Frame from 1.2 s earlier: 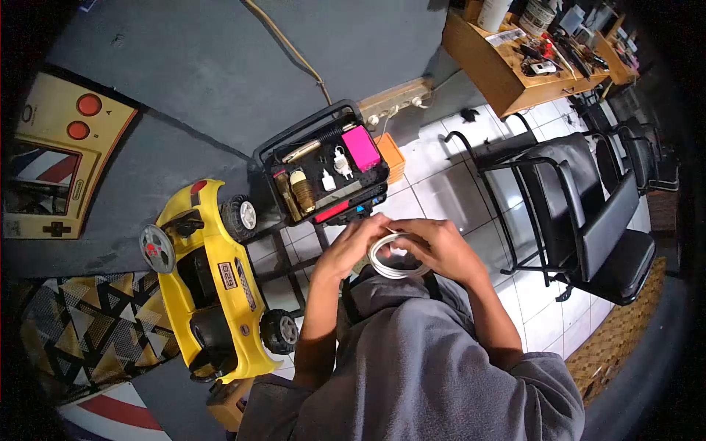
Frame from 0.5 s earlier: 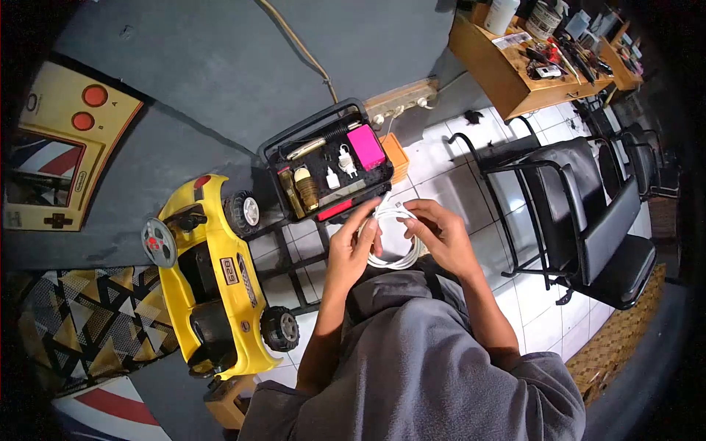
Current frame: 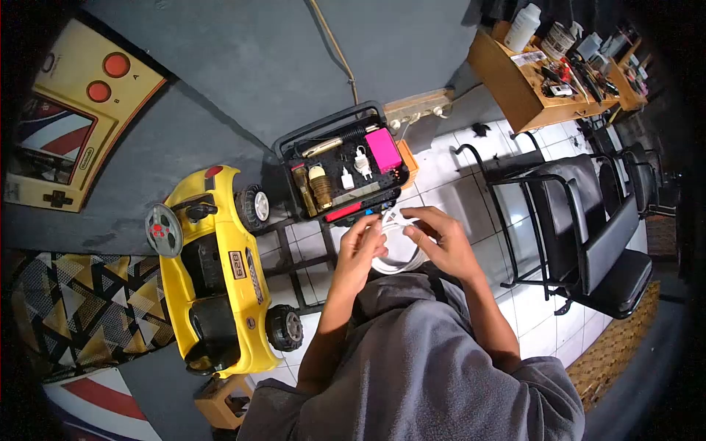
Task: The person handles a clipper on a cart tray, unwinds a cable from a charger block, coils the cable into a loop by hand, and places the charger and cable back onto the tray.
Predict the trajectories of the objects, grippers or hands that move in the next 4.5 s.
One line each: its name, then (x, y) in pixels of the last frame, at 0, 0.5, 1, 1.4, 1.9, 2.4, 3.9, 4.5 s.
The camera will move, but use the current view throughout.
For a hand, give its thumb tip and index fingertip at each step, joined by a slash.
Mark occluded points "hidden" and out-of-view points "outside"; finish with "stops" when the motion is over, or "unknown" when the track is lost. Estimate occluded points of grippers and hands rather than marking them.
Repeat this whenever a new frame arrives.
coiled white cable: (397, 243) (356, 239) (349, 185) (350, 179) (351, 178) (355, 180) (355, 178) (355, 173)
left hand: (376, 224)/(384, 218) (334, 230)/(340, 229) (334, 174)/(334, 169) (342, 166)/(342, 164) (346, 169)/(342, 164) (350, 174)/(351, 162) (353, 186)/(345, 166) (365, 181)/(356, 156)
right hand: (409, 230)/(408, 214) (374, 239)/(376, 231) (361, 190)/(366, 181) (352, 191)/(359, 187) (356, 182)/(366, 165) (364, 185)/(369, 177) (364, 181)/(373, 185) (366, 174)/(375, 177)

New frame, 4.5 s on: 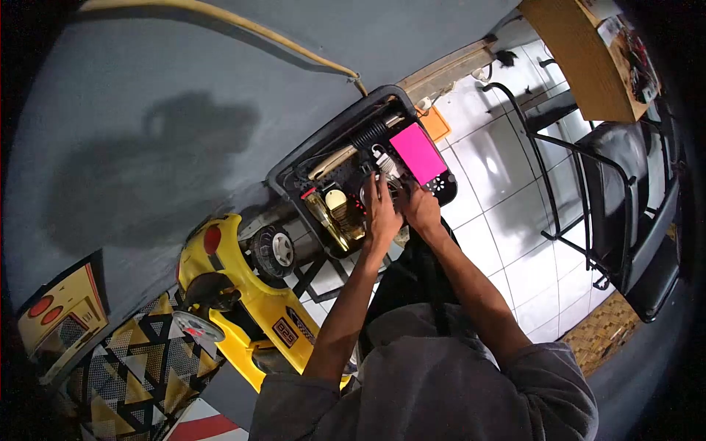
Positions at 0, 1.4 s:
coiled white cable: (385, 193) (371, 196)
left hand: (401, 202)/(382, 172) (399, 174)/(393, 154)

